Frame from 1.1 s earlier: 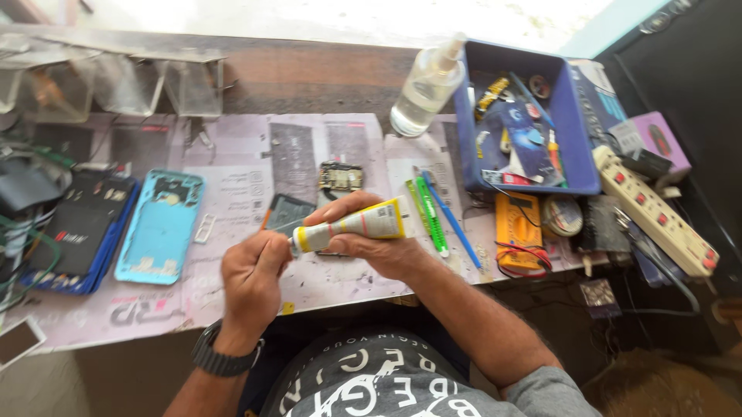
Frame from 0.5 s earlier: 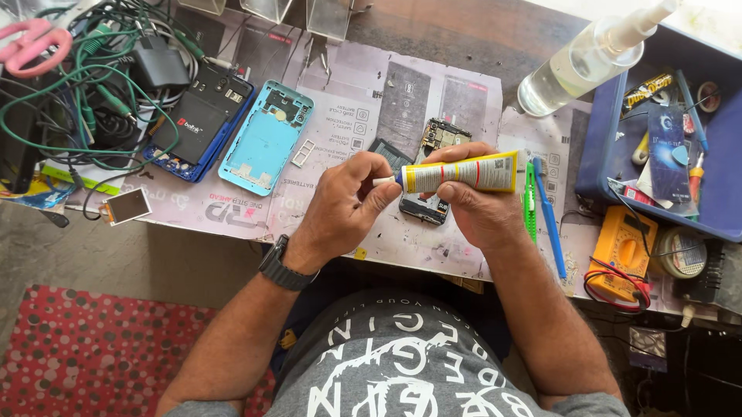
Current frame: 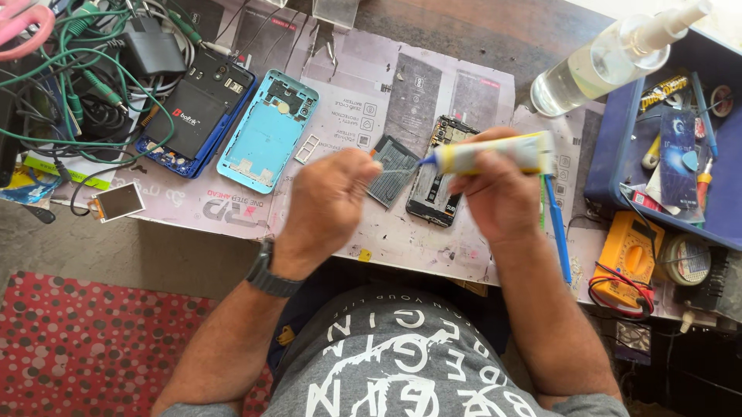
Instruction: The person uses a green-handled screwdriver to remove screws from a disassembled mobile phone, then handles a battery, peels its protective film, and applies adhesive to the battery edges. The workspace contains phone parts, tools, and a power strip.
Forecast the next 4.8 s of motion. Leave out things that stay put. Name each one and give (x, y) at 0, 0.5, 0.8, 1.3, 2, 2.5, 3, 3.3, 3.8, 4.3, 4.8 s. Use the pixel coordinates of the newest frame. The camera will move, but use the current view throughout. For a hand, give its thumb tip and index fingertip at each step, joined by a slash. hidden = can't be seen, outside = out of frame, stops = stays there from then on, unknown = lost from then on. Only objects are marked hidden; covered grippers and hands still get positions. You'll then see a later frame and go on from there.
yellow and white glue tube: (493, 155) (457, 150) (450, 151) (450, 145) (464, 142) (466, 140) (438, 162) stops
small white glue tube cap: (378, 168) (371, 208) (370, 209) (371, 207) (367, 214) (369, 217) (370, 211) stops
left hand: (381, 167)/(372, 174) (372, 215)/(366, 206) (371, 218)/(361, 206) (370, 216)/(360, 207) (366, 222)/(358, 216) (368, 223)/(358, 217) (364, 220)/(362, 214) (367, 219)/(362, 211) stops
right hand: (485, 155)/(481, 141) (468, 149)/(463, 133) (454, 154)/(458, 135) (458, 140)/(456, 131) (485, 130)/(468, 129) (489, 129)/(469, 127) (436, 162)/(445, 145) (432, 168)/(441, 149) (430, 166)/(442, 149) stops

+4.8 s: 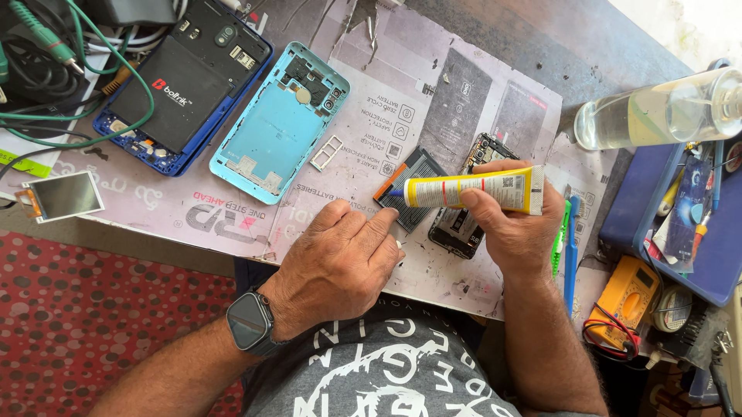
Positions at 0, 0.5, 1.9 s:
yellow and white glue tube: (471, 190) (495, 171) (542, 224)
right hand: (471, 194)/(483, 173) (495, 171)/(507, 153) (561, 226)/(550, 210)

